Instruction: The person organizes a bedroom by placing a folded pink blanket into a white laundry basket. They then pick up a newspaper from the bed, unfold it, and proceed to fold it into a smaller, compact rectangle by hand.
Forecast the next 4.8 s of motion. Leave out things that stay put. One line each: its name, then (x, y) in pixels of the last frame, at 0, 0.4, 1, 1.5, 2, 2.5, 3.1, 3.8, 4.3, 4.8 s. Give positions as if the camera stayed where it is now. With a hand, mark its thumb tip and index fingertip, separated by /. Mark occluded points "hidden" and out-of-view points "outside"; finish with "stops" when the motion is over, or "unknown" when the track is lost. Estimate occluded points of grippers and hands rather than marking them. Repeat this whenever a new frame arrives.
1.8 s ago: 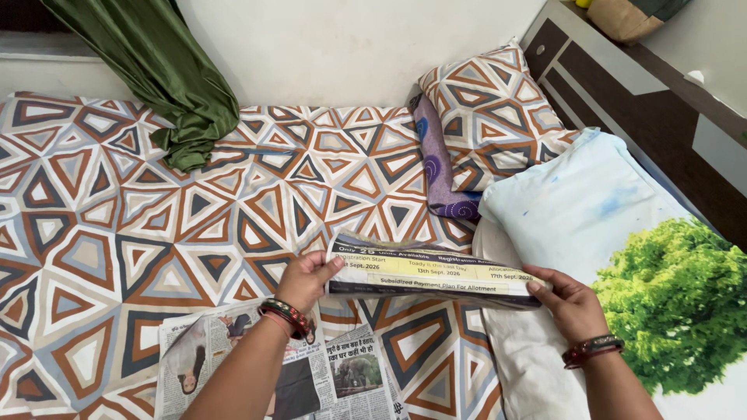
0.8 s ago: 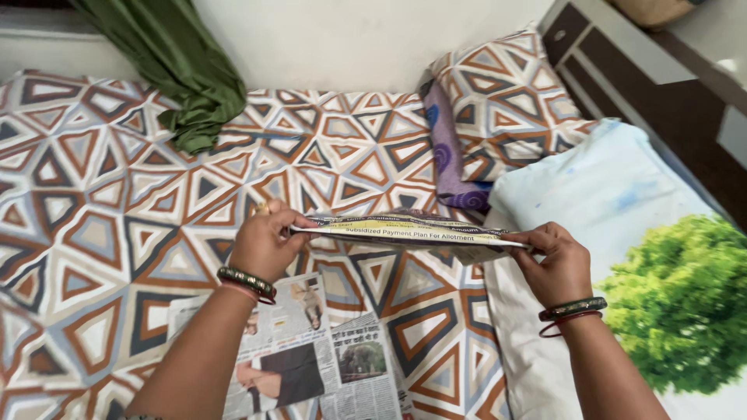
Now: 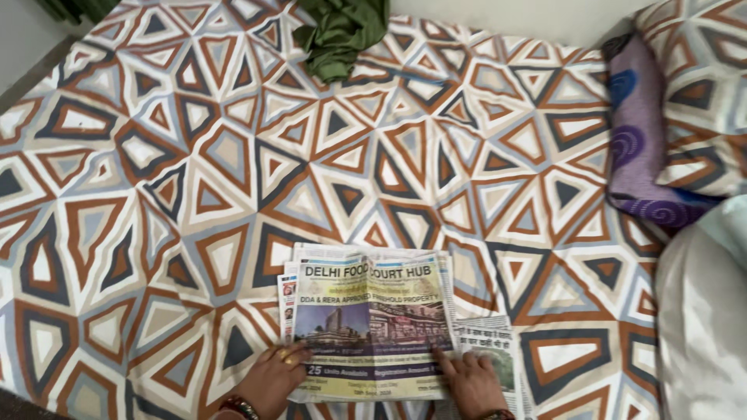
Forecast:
newspaper with Delhi Food Court ad and blue-red masthead: (371, 324) (372, 331) (368, 337) (377, 338) (503, 306) (519, 294) (510, 274) (449, 307) (423, 299) (441, 303)
left hand: (287, 381)/(298, 379) (277, 397)/(302, 379) (294, 375)/(290, 347) (313, 358)/(284, 318) (395, 281)/(368, 192) (473, 257)/(454, 277) (432, 244)/(442, 244) (359, 267)/(355, 268) (307, 296)/(303, 293) (305, 314)/(295, 310)
right hand: (454, 377)/(441, 348) (463, 380)/(455, 345) (433, 325)/(453, 307) (455, 330)/(445, 315) (614, 311)/(581, 290) (614, 291)/(621, 277) (574, 288)/(576, 276) (535, 360)/(612, 359) (498, 409)/(494, 407) outside/(498, 393)

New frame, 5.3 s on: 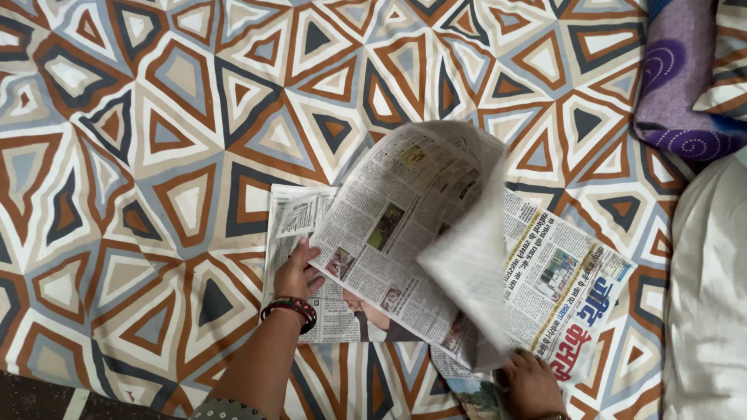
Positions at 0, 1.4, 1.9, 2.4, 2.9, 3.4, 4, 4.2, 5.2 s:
newspaper with Delhi Food Court ad and blue-red masthead: (467, 262) (479, 255) (486, 262) (480, 262) (487, 260) (488, 234) (497, 239) (487, 247) (478, 253)
left hand: (303, 238)/(316, 247) (323, 246)/(329, 255) (310, 237)/(325, 245) (337, 256)/(333, 253) (336, 256)/(324, 219) (386, 217)/(382, 201) (373, 249)/(411, 168) (381, 249)/(415, 167) (389, 252)/(410, 218)
right hand: (501, 374)/(499, 352) (360, 307)/(391, 264) (367, 307)/(384, 273) (364, 308)/(379, 300) (362, 298)/(375, 288) (402, 219)/(405, 184) (448, 191)/(484, 172) (498, 217)/(536, 200) (547, 319)/(584, 298)

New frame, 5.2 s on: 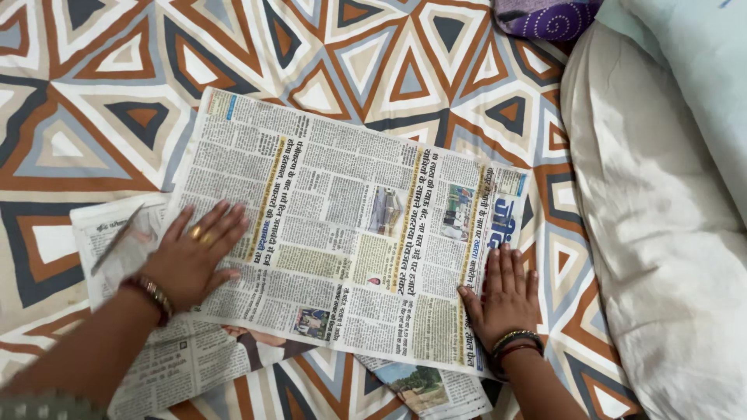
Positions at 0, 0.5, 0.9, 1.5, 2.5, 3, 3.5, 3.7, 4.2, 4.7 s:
newspaper with Delhi Food Court ad and blue-red masthead: (356, 233) (349, 237) (347, 229) (400, 243) outside (383, 199) (391, 207) (390, 206) (423, 209) (205, 269)
left hand: (240, 271)/(253, 218) (279, 280)/(275, 236) (308, 274)/(301, 229) (357, 180)/(342, 138) (311, 3)/outside (268, 252)/(262, 211) (288, 207)/(272, 209) (288, 210)/(274, 204) (306, 220)/(293, 211) (95, 336)/(73, 306)
right hand: (462, 285)/(498, 246) (380, 339)/(378, 337) (366, 321)/(364, 319) (462, 296)/(461, 285) (677, 137)/(735, 76) (466, 289)/(477, 270) (476, 257)/(492, 260) (467, 254)/(495, 254) (504, 241)/(513, 237) (329, 242)/(346, 228)

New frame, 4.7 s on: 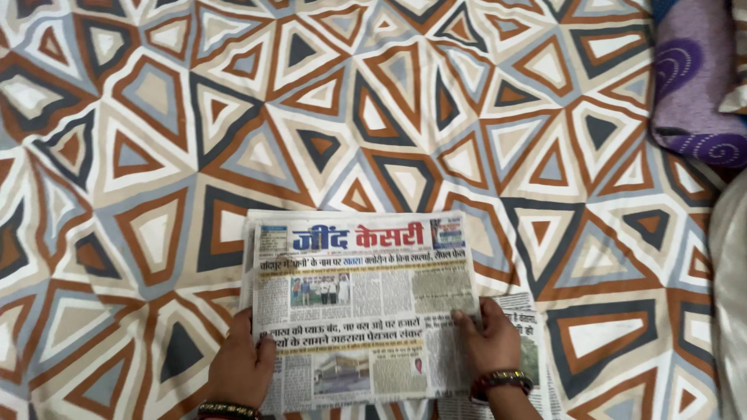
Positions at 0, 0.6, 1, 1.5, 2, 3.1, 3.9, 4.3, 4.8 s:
newspaper with Delhi Food Court ad and blue-red masthead: (362, 309) (348, 308) (336, 307) (336, 307) (336, 307) (336, 307) (336, 307) (336, 307) hidden
newspaper section with elephant photo and green ad: (519, 356) (519, 356) (519, 356) (497, 346) (603, 377) outside (499, 368) (432, 320) (340, 323)
left hand: (266, 338)/(252, 308) (261, 340)/(242, 299) (321, 308)/(308, 253) (352, 319)/(348, 269) (489, 399)/(461, 339) (388, 341)/(374, 319) (449, 311)/(470, 321) (362, 299)/(372, 294) (266, 349)/(256, 355)
right hand: (458, 312)/(471, 303) (431, 312)/(461, 274) (339, 310)/(360, 265) (522, 347)/(557, 327) (629, 355)/(601, 350) (547, 371)/(537, 367) (604, 341)/(537, 339) (530, 300)/(496, 302) (451, 305)/(468, 308)

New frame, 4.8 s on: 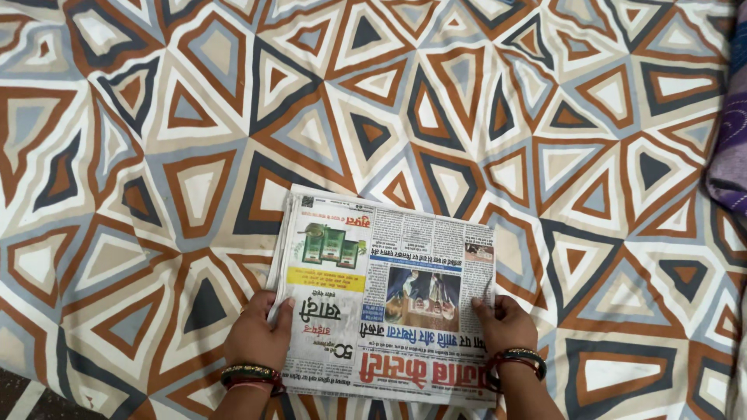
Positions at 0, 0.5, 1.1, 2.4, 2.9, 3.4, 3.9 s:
newspaper section with elephant photo and green ad: (385, 297) (365, 298) (337, 309) (315, 327) (355, 367) (349, 367) (358, 350)
left hand: (290, 301)/(276, 304) (265, 309)/(241, 275) (263, 318)/(255, 277) (272, 358)/(248, 322) (285, 365)/(283, 376) (294, 376)/(305, 379) (315, 357)/(293, 315)
right hand: (474, 302)/(486, 307) (356, 411)/(347, 313) (359, 272)/(361, 201) (395, 287)/(395, 254) (410, 275)/(409, 268) (419, 252)/(396, 249) (319, 352)/(316, 300)

